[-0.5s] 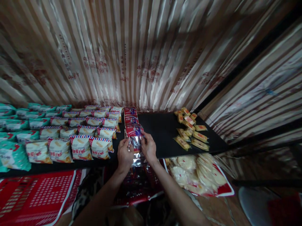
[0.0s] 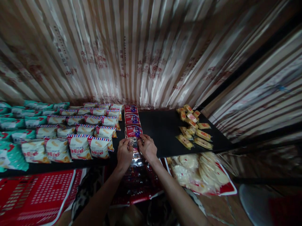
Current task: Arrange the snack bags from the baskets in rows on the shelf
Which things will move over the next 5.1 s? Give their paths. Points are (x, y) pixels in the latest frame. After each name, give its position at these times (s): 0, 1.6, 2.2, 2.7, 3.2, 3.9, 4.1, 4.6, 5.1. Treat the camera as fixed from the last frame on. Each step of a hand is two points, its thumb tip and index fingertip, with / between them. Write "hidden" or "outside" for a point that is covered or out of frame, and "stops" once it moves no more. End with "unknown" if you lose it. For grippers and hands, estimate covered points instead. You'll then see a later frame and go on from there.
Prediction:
red and silver foil snack pouch: hidden hidden (125, 194) (129, 190) (148, 165) (138, 114) (134, 112) (132, 113) (132, 113)

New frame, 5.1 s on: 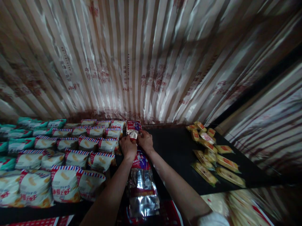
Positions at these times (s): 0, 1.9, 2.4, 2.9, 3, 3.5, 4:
red and silver foil snack pouch: hidden hidden outside outside outside outside (145, 175)
left hand: (131, 141)/(130, 137) (129, 206)/(129, 209) outside outside outside outside (135, 176)/(134, 164)
right hand: (140, 135)/(138, 132) outside/(139, 215) outside/(134, 222) unknown

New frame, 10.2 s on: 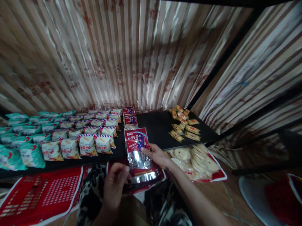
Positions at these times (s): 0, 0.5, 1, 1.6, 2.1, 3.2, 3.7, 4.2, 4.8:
red and silver foil snack pouch: (139, 154) (138, 137) (132, 115) (131, 114) (130, 115) (129, 112) stops
red and silver foil snack pouch: hidden hidden hidden hidden hidden hidden hidden (130, 178) (125, 167)
left hand: (130, 167)/(129, 170) (137, 141)/(135, 140) (130, 123)/(130, 118) (127, 118)/(128, 115) (128, 119)/(127, 115) (126, 174)/(126, 177) (131, 178)/(132, 179) (122, 179)/(121, 177) (125, 181)/(124, 179)
right hand: (142, 149)/(140, 152) (142, 136)/(140, 136) (136, 118)/(137, 117) (135, 116)/(135, 114) (135, 117)/(134, 115) (141, 170)/(139, 169) unknown

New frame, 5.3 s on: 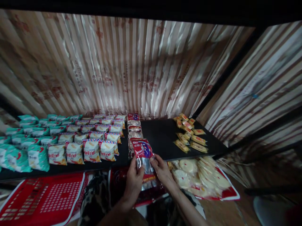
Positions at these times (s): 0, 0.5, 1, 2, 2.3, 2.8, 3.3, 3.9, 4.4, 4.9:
red and silver foil snack pouch: (144, 159) (140, 130) (136, 128) stops
right hand: (151, 158)/(148, 156) (145, 131)/(144, 131) (142, 129)/(142, 128) (144, 130)/(145, 128) (157, 147)/(158, 145) (145, 187)/(143, 182) (143, 187)/(140, 191) (143, 189)/(139, 189) (141, 187)/(140, 189) (140, 180)/(139, 182)

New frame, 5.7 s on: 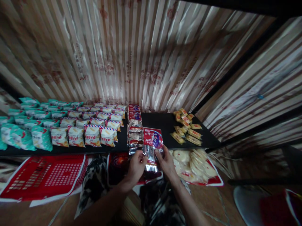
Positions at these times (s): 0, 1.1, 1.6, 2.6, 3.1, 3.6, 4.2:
red and silver foil snack pouch: (152, 149) (137, 132) stops
red and silver foil snack pouch: hidden hidden hidden hidden (141, 170) (137, 174) (144, 176)
left hand: (146, 157)/(147, 155) (132, 137)/(132, 135) (133, 137)/(132, 136) (139, 177)/(142, 179) (137, 176)/(139, 175) unknown
right hand: (156, 149)/(158, 144) (142, 134)/(143, 129) (142, 134)/(143, 129) (146, 159)/(144, 158) (146, 163)/(142, 162) (140, 169)/(137, 173) (155, 155)/(151, 154)

